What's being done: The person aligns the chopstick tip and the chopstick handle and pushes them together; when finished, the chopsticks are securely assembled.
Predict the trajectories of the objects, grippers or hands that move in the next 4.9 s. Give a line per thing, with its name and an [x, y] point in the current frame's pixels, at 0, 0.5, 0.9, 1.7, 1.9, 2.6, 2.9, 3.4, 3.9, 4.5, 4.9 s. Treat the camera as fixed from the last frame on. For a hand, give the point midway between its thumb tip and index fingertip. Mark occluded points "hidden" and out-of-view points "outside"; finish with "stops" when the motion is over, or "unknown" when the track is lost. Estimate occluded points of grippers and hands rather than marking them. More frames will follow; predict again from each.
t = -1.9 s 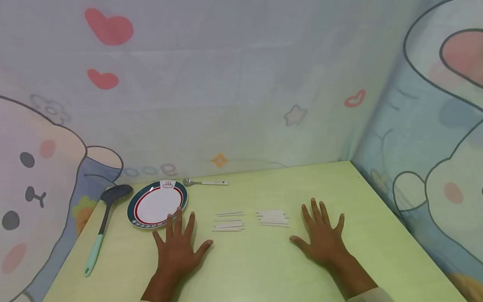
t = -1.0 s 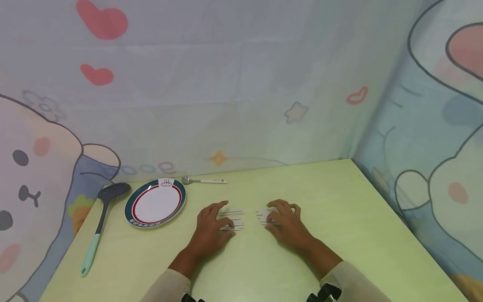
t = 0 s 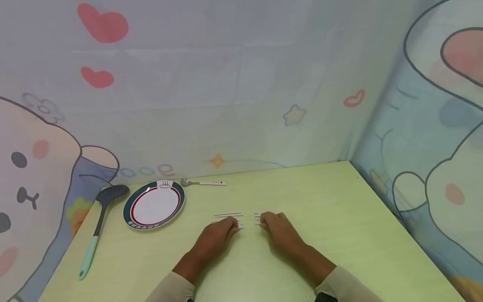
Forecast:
white chopstick tip: [232, 227] [239, 232] [240, 233] [242, 235] [240, 235] [244, 237] [244, 235] [242, 236] [238, 238] stops
white chopstick handle: [265, 225] [258, 231] [257, 233] [256, 234] [257, 235] [257, 236] [256, 235] [263, 234] stops
left hand: [236, 223] [241, 227] [242, 228] [242, 230] [240, 230] [244, 232] [243, 231] [238, 231] [233, 224] stops
right hand: [258, 221] [251, 226] [251, 228] [250, 230] [252, 229] [252, 231] [251, 229] [262, 231] [264, 218] [261, 220] [257, 221]

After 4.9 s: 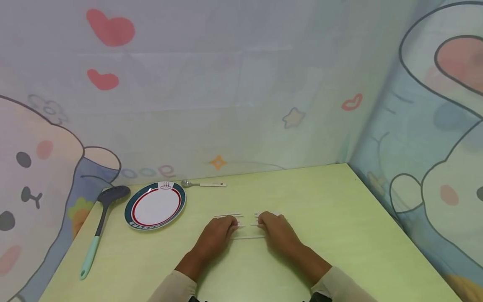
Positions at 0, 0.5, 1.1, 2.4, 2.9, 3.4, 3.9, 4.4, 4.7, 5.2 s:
right hand: [257, 221] [255, 223] [251, 226] [264, 224] [267, 219] [267, 219] [259, 219] stops

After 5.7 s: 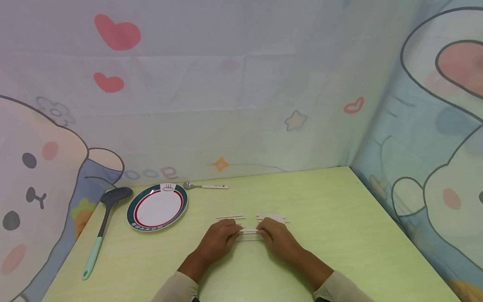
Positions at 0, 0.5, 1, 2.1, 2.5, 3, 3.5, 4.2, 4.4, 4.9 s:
left hand: [241, 226] [239, 222] [234, 223] [233, 222] [231, 223] [231, 224] [230, 219] [234, 220] stops
right hand: [255, 226] [259, 220] [263, 221] [263, 219] [266, 218] [267, 219] [265, 217] [261, 219] stops

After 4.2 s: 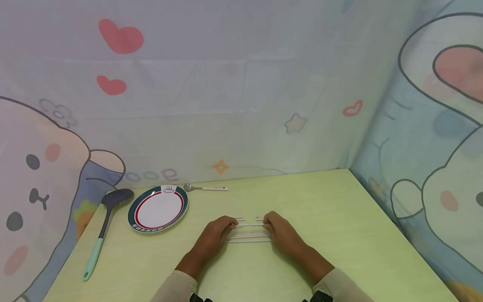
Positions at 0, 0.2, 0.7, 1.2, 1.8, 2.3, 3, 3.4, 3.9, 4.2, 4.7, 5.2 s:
white chopstick handle: hidden hidden hidden hidden hidden hidden [270, 222] [272, 223] [264, 225] [261, 226] [260, 227] [258, 229]

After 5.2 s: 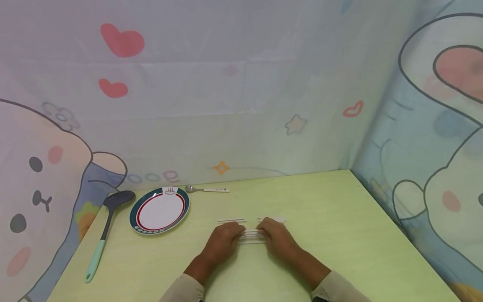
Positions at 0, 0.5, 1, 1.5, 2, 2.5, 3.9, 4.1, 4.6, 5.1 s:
white chopstick handle: hidden hidden hidden hidden [269, 221] [270, 221] [266, 220] [263, 222] [260, 225] [260, 225]
left hand: [242, 226] [239, 224] [233, 225] [232, 225] [230, 221] [229, 222] [231, 218] [232, 217] [237, 222] [238, 223]
right hand: [255, 226] [259, 222] [262, 222] [262, 222] [267, 217] [267, 218] [262, 216] [259, 217] [255, 220] [255, 222]

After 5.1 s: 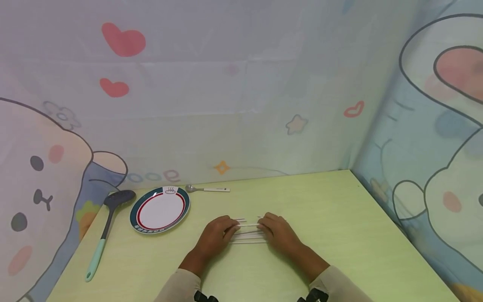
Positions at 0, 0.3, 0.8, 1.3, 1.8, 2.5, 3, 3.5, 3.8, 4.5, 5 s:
white chopstick handle: hidden hidden hidden [269, 219] [269, 219] [269, 219] [270, 220] [269, 219] [266, 218] [262, 220] [259, 221]
right hand: [255, 221] [253, 222] [256, 219] [265, 217] [267, 217] [267, 216] [267, 216] [265, 215] [261, 214] [260, 216] [254, 217]

